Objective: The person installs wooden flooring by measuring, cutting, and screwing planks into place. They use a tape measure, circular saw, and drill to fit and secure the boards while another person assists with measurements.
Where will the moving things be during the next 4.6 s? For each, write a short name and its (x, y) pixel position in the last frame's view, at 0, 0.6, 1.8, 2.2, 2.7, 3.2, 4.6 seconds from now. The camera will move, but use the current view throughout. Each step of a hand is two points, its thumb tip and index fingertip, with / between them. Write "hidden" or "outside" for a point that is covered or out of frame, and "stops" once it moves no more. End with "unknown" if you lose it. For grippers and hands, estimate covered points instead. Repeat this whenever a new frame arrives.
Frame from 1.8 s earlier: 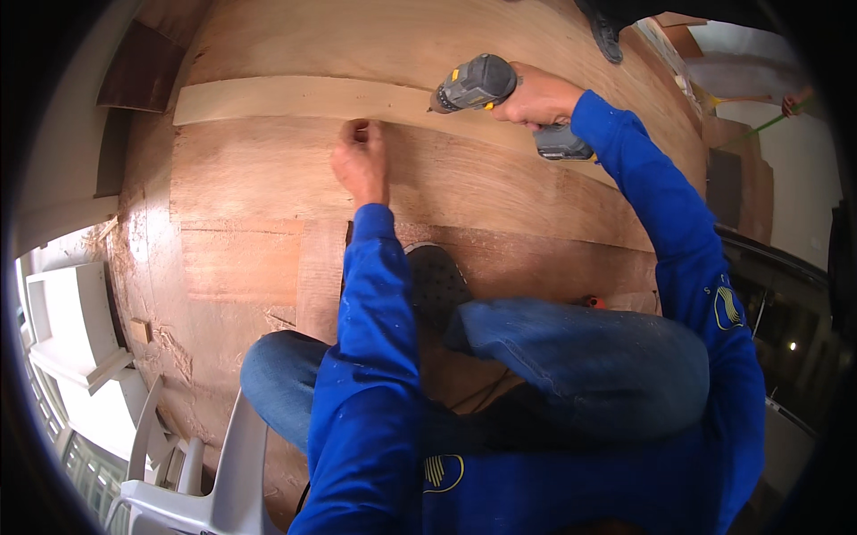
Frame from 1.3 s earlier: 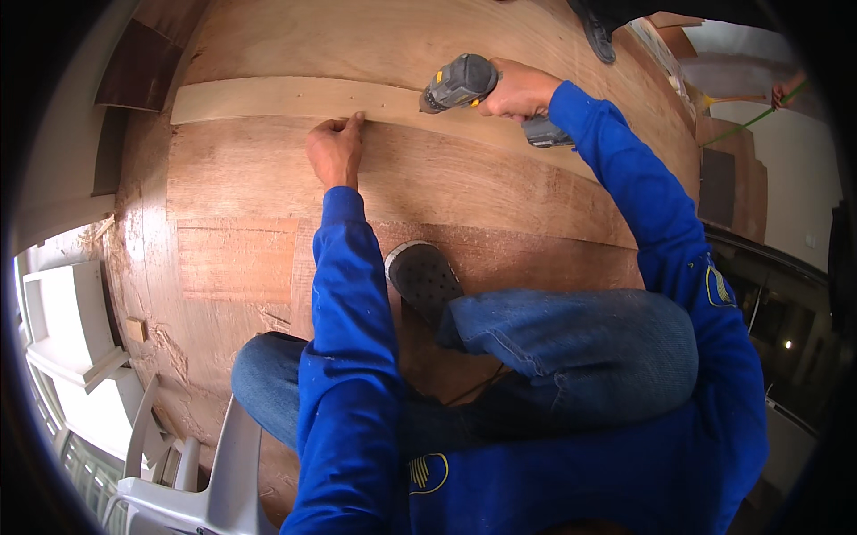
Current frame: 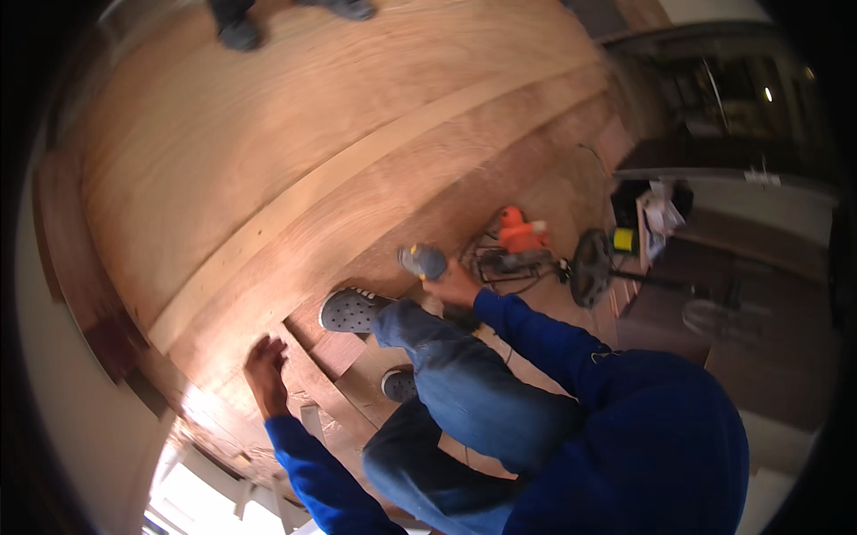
gray and yellow cordless drill: (427, 265) (630, 305) (623, 124) (541, 88) (530, 83) (527, 85) (539, 98)
left hand: (269, 344)/(269, 336) (536, 248)/(523, 247) (573, 106)/(564, 109) (500, 94)/(504, 98) (505, 86)/(506, 92) (491, 88)/(489, 95) (505, 86)/(504, 91)
right hand: (421, 283)/(423, 274) (632, 332)/(630, 295) (629, 133)/(625, 127) (542, 90)/(547, 94) (530, 86)/(532, 91) (528, 86)/(526, 92) (533, 88)/(534, 95)

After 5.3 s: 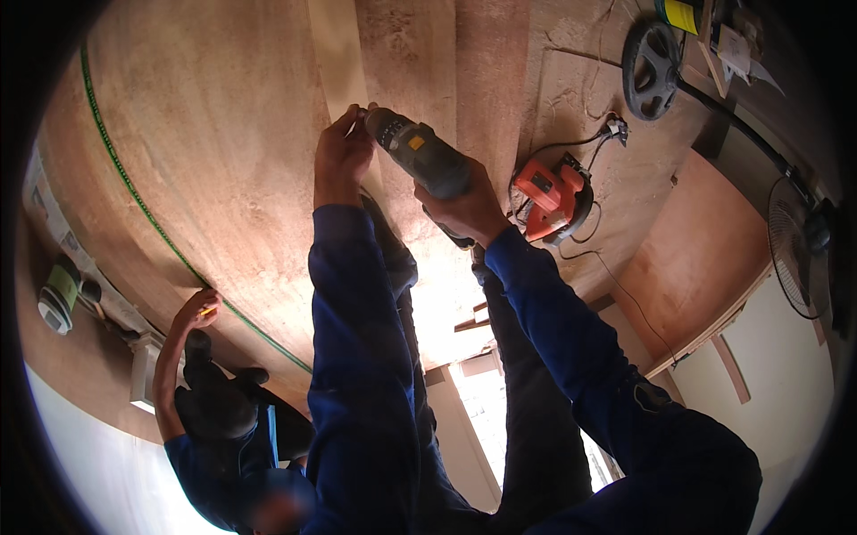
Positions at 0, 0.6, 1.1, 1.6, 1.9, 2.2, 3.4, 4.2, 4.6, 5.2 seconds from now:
gray and yellow cordless drill: (427, 159) (420, 161) (405, 151) (385, 117) (388, 119) (385, 118) (388, 124) (401, 102) stops
left hand: (352, 110)/(358, 108) (347, 107)/(353, 105) (352, 104)/(364, 106) (352, 102)/(364, 92) (347, 93)/(360, 85) (346, 91)/(361, 84) (376, 238)/(380, 239) (498, 300)/(479, 297) (486, 282)/(472, 281) (485, 280)/(472, 275)
right hand: (415, 192)/(418, 162) (407, 194)/(413, 161) (408, 184)/(413, 152) (395, 146)/(399, 132) (396, 145)/(401, 130) (394, 142)/(399, 128) (412, 129)/(400, 109) (395, 126)/(407, 122) stops

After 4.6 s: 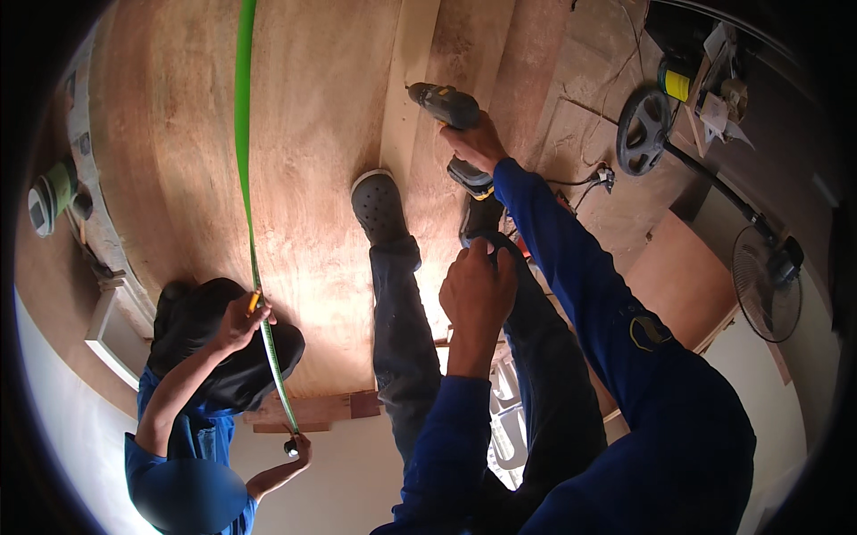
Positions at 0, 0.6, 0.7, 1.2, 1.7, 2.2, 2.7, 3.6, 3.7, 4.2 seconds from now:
gray and yellow cordless drill: (453, 112) (452, 111) (449, 107) (440, 114) (432, 126) (538, 211) (693, 193) (640, 51) (630, 44) (628, 40)
left hand: (503, 253)/(488, 255) (504, 248)/(490, 248) (505, 244)/(491, 247) (503, 231)/(487, 231) (500, 236)/(481, 237) (444, 253)/(438, 253) (546, 80)/(538, 83) outside outside outside
right hand: (441, 129)/(447, 128) (442, 126)/(447, 125) (441, 123)/(448, 119) (457, 126)/(450, 109) (450, 138)/(445, 115) (544, 239)/(544, 220) (696, 209)/(691, 186) (640, 54)/(634, 50) (634, 46)/(626, 43) (633, 43)/(627, 44)

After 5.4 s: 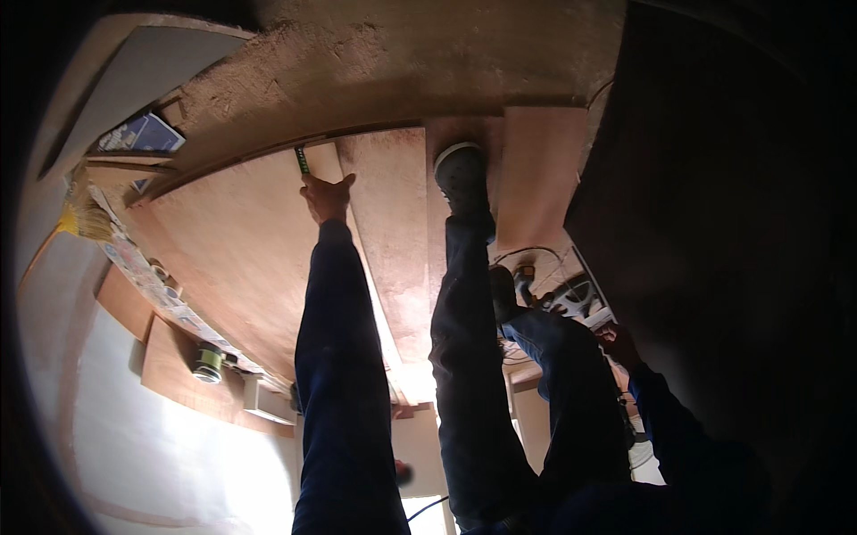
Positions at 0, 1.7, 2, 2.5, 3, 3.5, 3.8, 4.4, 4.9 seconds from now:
left hand: (354, 178)/(307, 178) (630, 307)/(631, 293) (572, 395)/(574, 383) (576, 425)/(578, 416) (547, 441)/(551, 431) (524, 443)/(526, 436) (518, 448)/(521, 441) (508, 435)/(506, 431) (466, 393)/(459, 395)
right hand: (594, 338)/(595, 337) (358, 363)/(365, 357) (388, 443)/(389, 438) (387, 419)/(389, 417) (427, 447)/(426, 445) (427, 441)/(427, 440) (439, 447)/(439, 447) (459, 427)/(462, 426) (433, 377)/(436, 369)

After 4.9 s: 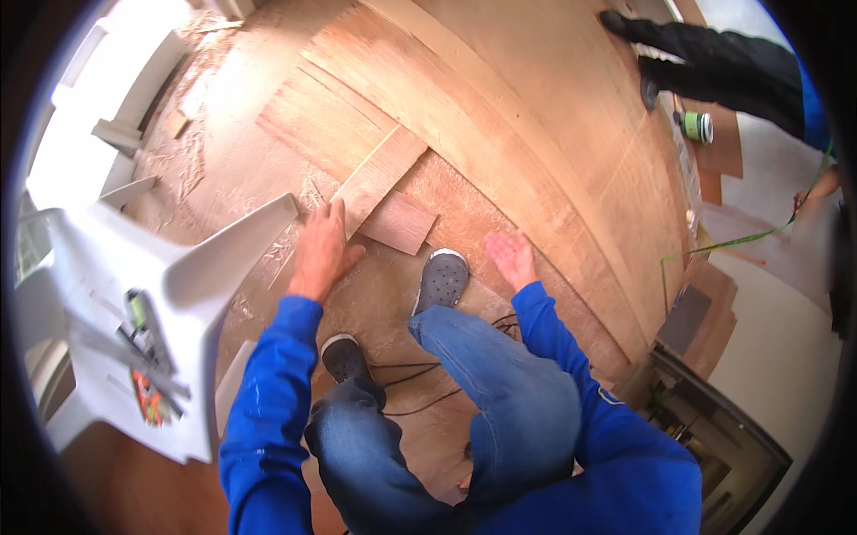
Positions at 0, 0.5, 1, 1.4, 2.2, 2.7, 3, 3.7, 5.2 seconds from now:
short plywood offcut plank: (359, 197) (366, 231) (498, 236) (543, 259) (563, 292) (562, 292) (567, 295) (557, 278) hidden
large plywood sheet with guide strip: (549, 107) (549, 107) (549, 107) (549, 107) (549, 107) (549, 107) (549, 107) (560, 116) (598, 89)
left hand: (358, 251)/(338, 205) (335, 262)/(324, 227) (450, 226)/(488, 204) (530, 274)/(552, 244) (498, 185)/(494, 191) (499, 188)/(494, 194) (501, 189)/(493, 194) (482, 170)/(479, 172) (581, 130)/(572, 138)
right hand: (519, 229)/(499, 233) (523, 219)/(508, 213) (557, 252)/(541, 240) (544, 287)/(536, 277) (549, 284)/(563, 286) (558, 293)/(563, 301) (563, 295)/(569, 302) (559, 280)/(577, 278) (642, 269)/(635, 256)

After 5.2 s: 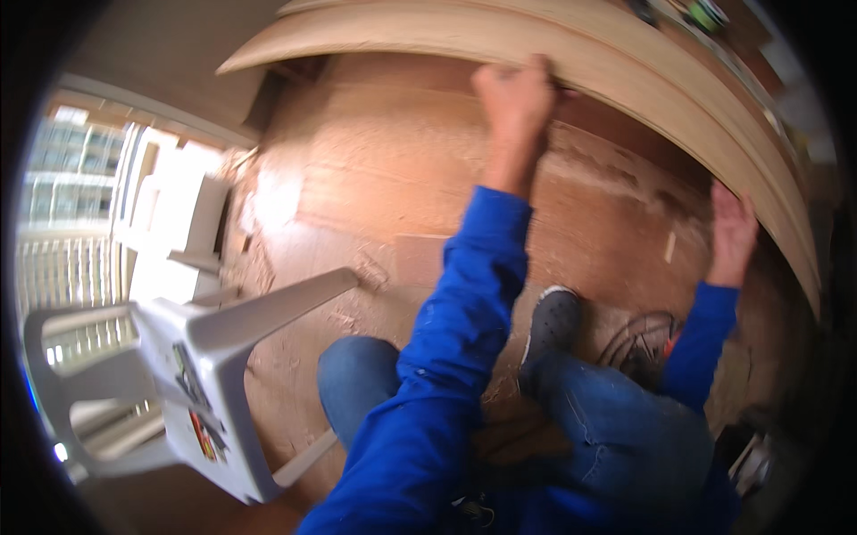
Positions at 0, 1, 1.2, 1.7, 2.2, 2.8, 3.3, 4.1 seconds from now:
large plywood sheet with guide strip: (589, 33) (665, 129) (658, 128) (640, 123) (622, 118) (633, 132) stops
left hand: (537, 63)/(540, 78) (467, 165)/(471, 173) (460, 164)/(466, 173) (459, 170)/(466, 176) (464, 173)/(472, 181) (465, 169)/(458, 202) (369, 234)/(355, 238) unknown
right hand: (743, 189)/(730, 178) (636, 224)/(618, 226) (627, 225)/(609, 228) (626, 228)/(613, 227) (628, 229)/(611, 232) (631, 254)/(606, 264) (648, 475)/(630, 486) unknown

